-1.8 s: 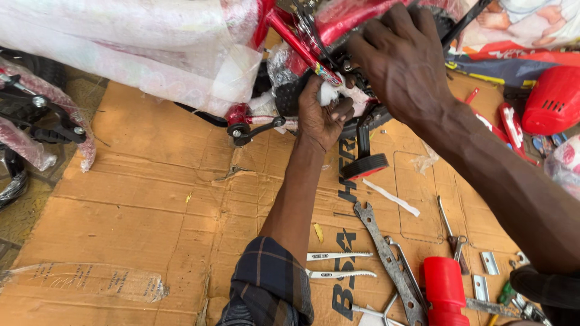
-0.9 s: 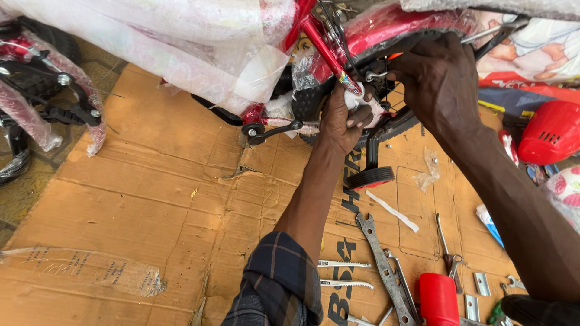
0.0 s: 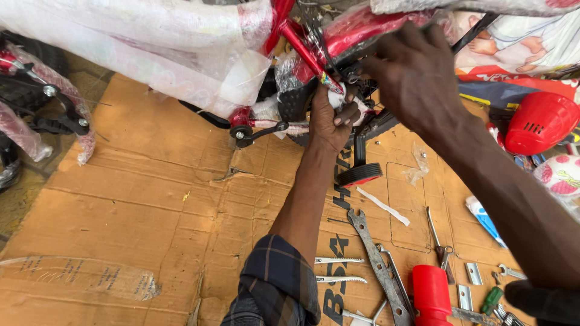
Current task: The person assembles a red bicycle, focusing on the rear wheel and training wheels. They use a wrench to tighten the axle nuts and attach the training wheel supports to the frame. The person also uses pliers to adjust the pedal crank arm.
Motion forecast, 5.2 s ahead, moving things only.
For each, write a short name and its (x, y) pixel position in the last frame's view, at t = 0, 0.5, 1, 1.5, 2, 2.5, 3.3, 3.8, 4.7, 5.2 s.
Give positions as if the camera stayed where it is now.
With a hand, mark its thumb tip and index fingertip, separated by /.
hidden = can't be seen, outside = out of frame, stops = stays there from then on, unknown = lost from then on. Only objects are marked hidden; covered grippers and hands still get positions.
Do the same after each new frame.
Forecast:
silver combination wrench: (403, 43) (399, 41) (418, 64) (388, 37) (374, 35) (394, 45) (413, 98) (403, 190) (381, 229) (367, 203)
left hand: (326, 76)/(339, 79) (324, 75)/(338, 81) (322, 74)/(341, 91) (324, 73)/(341, 78) (323, 72)/(340, 77) (325, 73)/(344, 82) (320, 96)/(342, 87) (356, 78)/(345, 90) (362, 78)/(347, 86) (227, 133)/(227, 143)
right hand: (380, 71)/(373, 70) (374, 68)/(372, 68) (370, 74)/(370, 76) (367, 78)/(374, 73) (361, 72)/(366, 62) (362, 75)/(366, 75) (390, 99)/(402, 94) (392, 176)/(394, 175) (359, 230)/(359, 214) unknown

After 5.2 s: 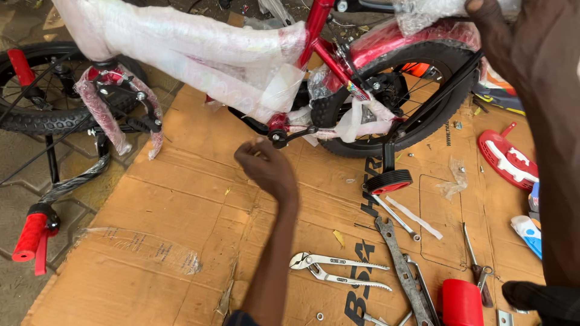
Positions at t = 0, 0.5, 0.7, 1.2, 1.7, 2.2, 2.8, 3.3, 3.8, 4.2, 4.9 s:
silver groove-joint pliers: (335, 269) (335, 269) (335, 269) (320, 262) (317, 266) (323, 266) (332, 267) (333, 270) (318, 229) (307, 202) (288, 158)
black pedal crank arm: (295, 135) (297, 133) (296, 134) (291, 134) (269, 145) (276, 154) (280, 154) (275, 157) (268, 150) (255, 149) (255, 149)
left hand: (264, 134)/(264, 143) (279, 122)/(283, 132) (292, 126)/(292, 131) (302, 123)/(303, 123) (277, 162)/(265, 144) (278, 122)/(282, 139) (274, 122)/(284, 136) (264, 126)/(276, 132) (270, 118)/(278, 125) (267, 135)/(266, 142) (296, 157)/(308, 148)

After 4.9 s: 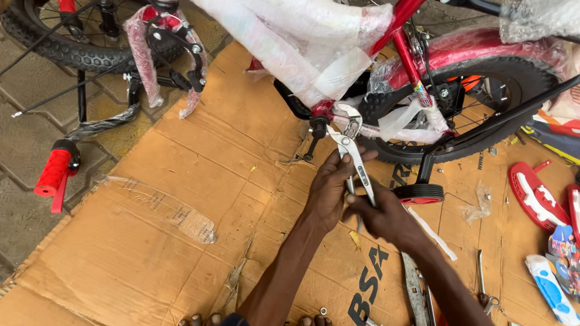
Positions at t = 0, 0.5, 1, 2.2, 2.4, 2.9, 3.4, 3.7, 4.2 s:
silver groove-joint pliers: (353, 158) (358, 135) (350, 132) (352, 142) (354, 137) (346, 154) (351, 133) (346, 144) (350, 144)
left hand: (350, 157)/(361, 150) (356, 132)/(371, 134) (340, 128)/(365, 134) (341, 135)/(356, 137) (340, 134)/(355, 131) (342, 144)/(345, 151) (339, 131)/(358, 131) (350, 136)/(353, 144) (346, 133)/(353, 142)
right hand: (351, 199)/(352, 194) (385, 158)/(380, 155) (374, 147)/(382, 148) (381, 164)/(369, 151) (378, 154)/(385, 155) (363, 178)/(356, 172) (379, 151)/(381, 143) (368, 166)/(358, 147) (375, 168)/(360, 146)

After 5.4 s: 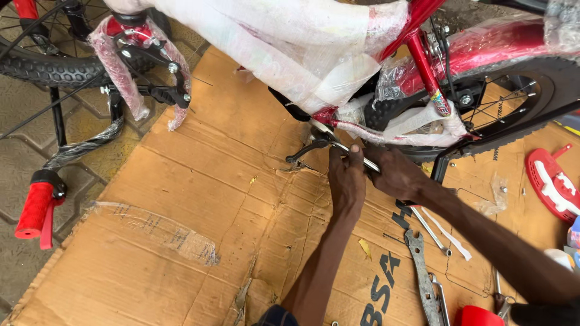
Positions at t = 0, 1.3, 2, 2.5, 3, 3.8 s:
silver groove-joint pliers: (350, 150) (352, 144) (355, 138) (577, 236) (398, 233) (362, 246)
black pedal crank arm: (304, 149) (304, 149) (304, 149) (319, 136) (299, 128) (293, 121)
left hand: (355, 143)/(352, 144) (355, 136)/(360, 136) (318, 143)/(332, 150) (306, 141)/(309, 140) (314, 123)/(297, 121) unknown
right hand: (368, 171)/(359, 157) (374, 162)/(372, 155) (391, 167)/(376, 151) (567, 304)/outside (390, 256)/(401, 225) (428, 170)/(440, 166)

